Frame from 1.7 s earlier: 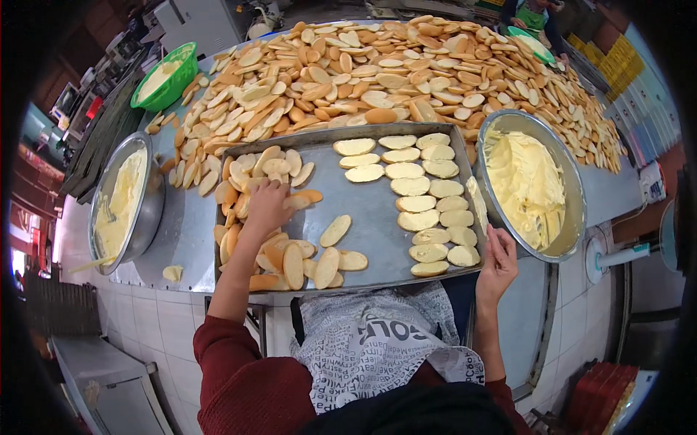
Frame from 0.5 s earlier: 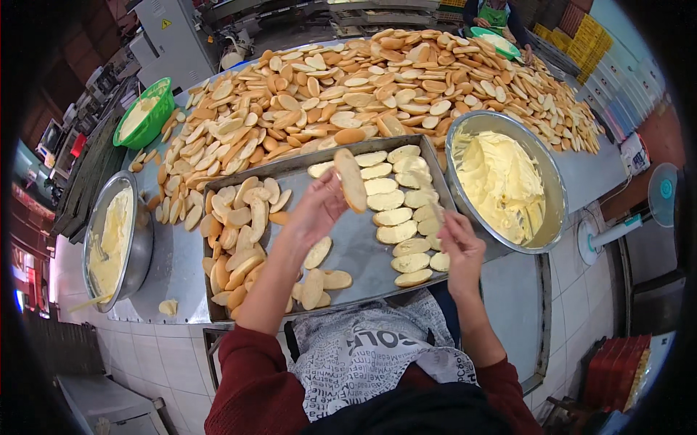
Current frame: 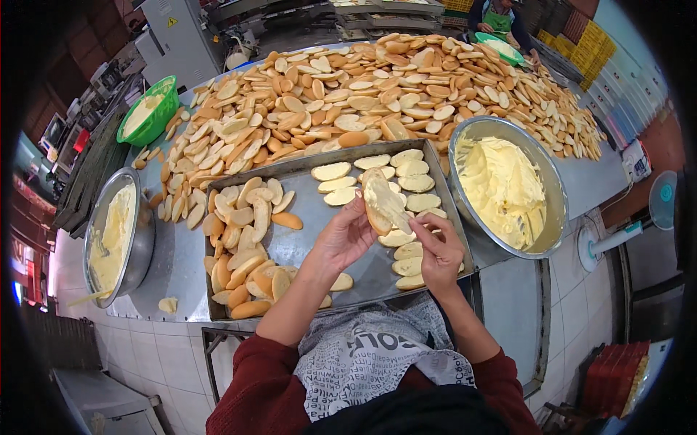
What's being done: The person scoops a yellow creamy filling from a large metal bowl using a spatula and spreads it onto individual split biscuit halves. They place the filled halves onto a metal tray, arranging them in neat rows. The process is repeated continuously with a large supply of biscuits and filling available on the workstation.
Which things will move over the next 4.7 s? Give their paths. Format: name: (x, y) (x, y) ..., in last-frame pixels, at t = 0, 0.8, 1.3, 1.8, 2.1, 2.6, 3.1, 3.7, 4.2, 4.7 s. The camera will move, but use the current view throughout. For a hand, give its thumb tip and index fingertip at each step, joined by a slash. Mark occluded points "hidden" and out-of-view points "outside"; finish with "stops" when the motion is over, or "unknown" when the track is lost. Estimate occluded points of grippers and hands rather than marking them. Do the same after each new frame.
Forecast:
white plastic spatula: (392, 209) (411, 236) (404, 233) (500, 222) (500, 220) (477, 203) (415, 243) (408, 238) (412, 207) (417, 245)
oval biscuit half: (377, 203) (368, 200) (363, 191) (361, 209) (358, 210) (376, 213) (370, 206) (380, 210) (363, 212) (335, 202)
left hand: (361, 199)/(375, 190) (353, 199)/(365, 186) (358, 194)/(358, 177) (340, 208)/(347, 200) (339, 209)/(345, 203) (358, 212)/(368, 201) (355, 203)/(368, 196) (366, 209)/(372, 198) (356, 211)/(353, 195) (331, 202)/(319, 193)
right hand: (424, 242)/(412, 221) (444, 250)/(431, 242) (458, 262)/(432, 242) (520, 226)/(513, 218) (518, 228)/(512, 221) (499, 230)/(494, 218) (457, 269)/(440, 247) (447, 266)/(430, 245) (449, 242)/(433, 216) (453, 271)/(435, 249)

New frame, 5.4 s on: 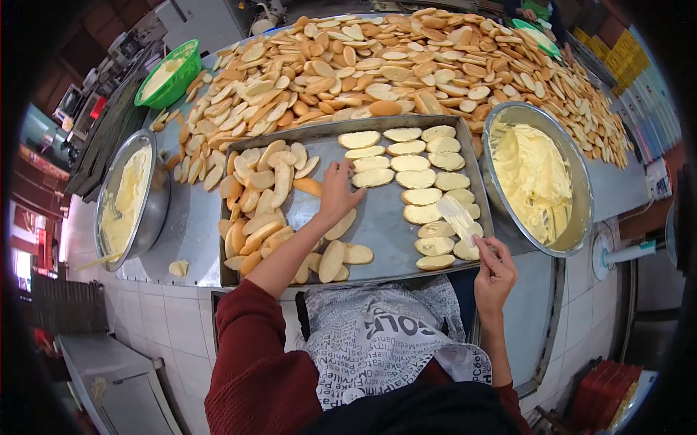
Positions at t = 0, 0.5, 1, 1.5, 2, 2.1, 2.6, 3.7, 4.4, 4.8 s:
white plastic spatula: (463, 223) (458, 219) (462, 220) (462, 220) (445, 210) (442, 210) (425, 194) (428, 193) (419, 217) (427, 204)
oval biscuit half: (331, 261) (331, 261) (329, 238) (326, 215) (378, 182) (392, 183) (416, 192) (403, 185) (387, 178) (391, 182)
pale oval biscuit half: (341, 225) (328, 217) (309, 213) stops
left hand: (362, 191)/(350, 170) (323, 224)/(312, 210) (321, 245)/(321, 225) (323, 212)/(320, 199) (360, 174)/(373, 174) (374, 180)/(387, 178) (396, 195)/(413, 192) (382, 193)/(392, 176) (376, 192)/(379, 167) (378, 195)/(383, 168)
right hand: (485, 259)/(480, 236) (480, 252)/(476, 232) (483, 252)/(480, 234) (482, 252)/(480, 234) (458, 245)/(454, 230) (454, 245)/(449, 229) (444, 232)/(441, 210) (460, 233)/(447, 207) (459, 260)/(444, 230) (462, 252)/(449, 220)

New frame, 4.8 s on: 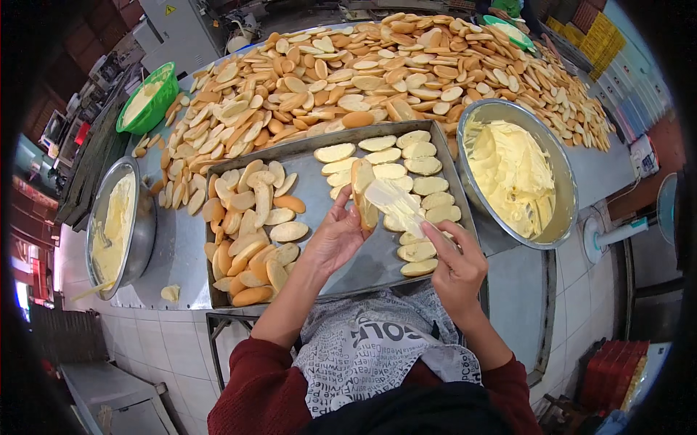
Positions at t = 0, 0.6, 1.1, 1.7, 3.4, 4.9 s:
white plastic spatula: (403, 212) (391, 226) (420, 202) (431, 214) (500, 201) (483, 196)
oval biscuit half: (364, 195) (353, 187) (353, 194) (351, 223) (358, 202) hidden
oval biscuit half: hidden hidden hidden hidden (247, 120) (376, 206)
left hand: (354, 208)/(358, 180) (344, 202)/(347, 175) (337, 206)/(347, 186) (340, 218)/(344, 212) (258, 122)/(246, 111) (360, 205)/(374, 195)
right hand: (443, 256)/(425, 227) (438, 265)/(417, 239) (457, 247)/(443, 218) (463, 249)/(456, 225) (514, 238)/(514, 221) (494, 233)/(487, 219)

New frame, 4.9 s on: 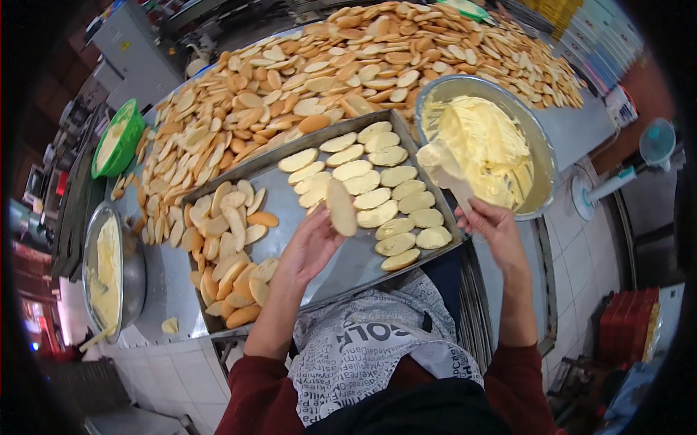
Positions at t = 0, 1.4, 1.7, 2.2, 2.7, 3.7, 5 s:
white plastic spatula: (450, 177) (381, 237) (365, 200) (378, 185) (359, 235) (361, 241) (410, 215)
oval biscuit half: (341, 208) (323, 204) (347, 220) (334, 210) (312, 199) (303, 202) (336, 236)
left hand: (324, 211)/(339, 197) (314, 213)/(312, 184) (332, 228)/(337, 196) (324, 219)/(325, 189) (308, 211)/(299, 183) (304, 212)/(293, 188) (329, 252)/(322, 231)
right hand: (468, 213)/(459, 200) (428, 264)/(401, 244) (417, 225)/(390, 206) (422, 227)/(399, 198) (413, 260)/(383, 238) (411, 264)/(383, 244) (448, 254)/(432, 227)

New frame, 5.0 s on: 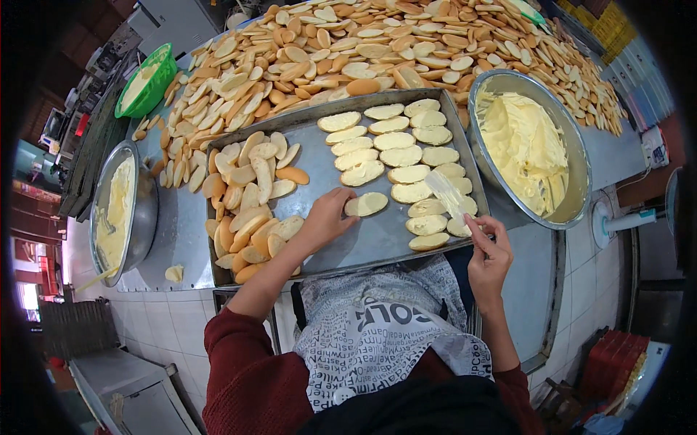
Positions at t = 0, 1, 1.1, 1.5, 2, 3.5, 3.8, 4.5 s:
white plastic spatula: (450, 198) (540, 170) (543, 174) (542, 204) (532, 196) (545, 188) (517, 174) (434, 168)
oval biscuit half: (366, 204) (371, 189) stops
long oval biscuit half: hidden hidden hidden (223, 155) (238, 144) (387, 146) (401, 153) (420, 163)
left hand: (356, 220)/(353, 198) (239, 171)/(222, 160) (236, 171)/(222, 156) (228, 173)/(221, 155) (234, 147)/(234, 146) (369, 143)/(381, 133) (382, 148)/(398, 139) (404, 160)/(418, 146)
right hand: (479, 246)/(470, 214) (555, 212)/(554, 187) (561, 211)/(556, 189) (556, 214)/(549, 205) (550, 205)/(539, 195) (561, 202)/(554, 192) (528, 200)/(522, 185) (462, 214)/(455, 192)

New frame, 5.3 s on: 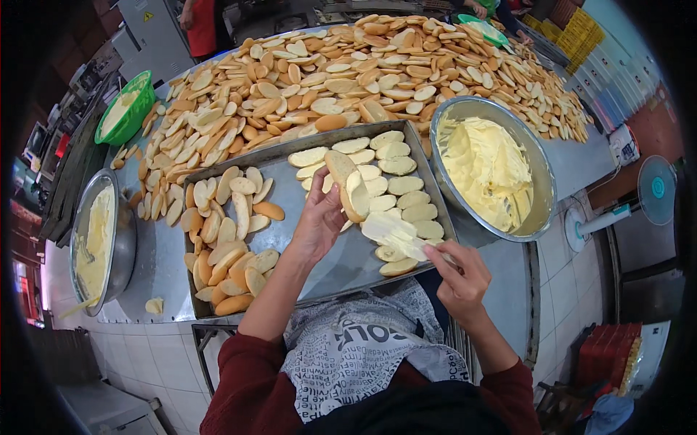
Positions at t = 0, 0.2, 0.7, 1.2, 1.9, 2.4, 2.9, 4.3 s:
white plastic spatula: (401, 237) (401, 226) (415, 175) (444, 201) (448, 205) (450, 202) (453, 203) (385, 195)
long oval biscuit half: (347, 186) (368, 201) (360, 230) (339, 259) (352, 274) stops
oval biscuit half: hidden hidden hidden hidden (227, 253) (229, 250) (241, 211) (379, 194)
left hand: (340, 184)/(339, 167) (352, 196)/(358, 178) (352, 225)/(364, 209) (332, 270)/(328, 243) (315, 279)/(321, 255) (259, 272)/(256, 255) (236, 207)/(245, 201) (364, 191)/(378, 183)
right hand: (448, 270)/(429, 246) (441, 258)/(425, 240) (449, 219)/(436, 193) (466, 245)/(459, 219) (470, 248)/(465, 223) (467, 240)/(464, 219) (470, 239)/(469, 220) (414, 231)/(407, 212)

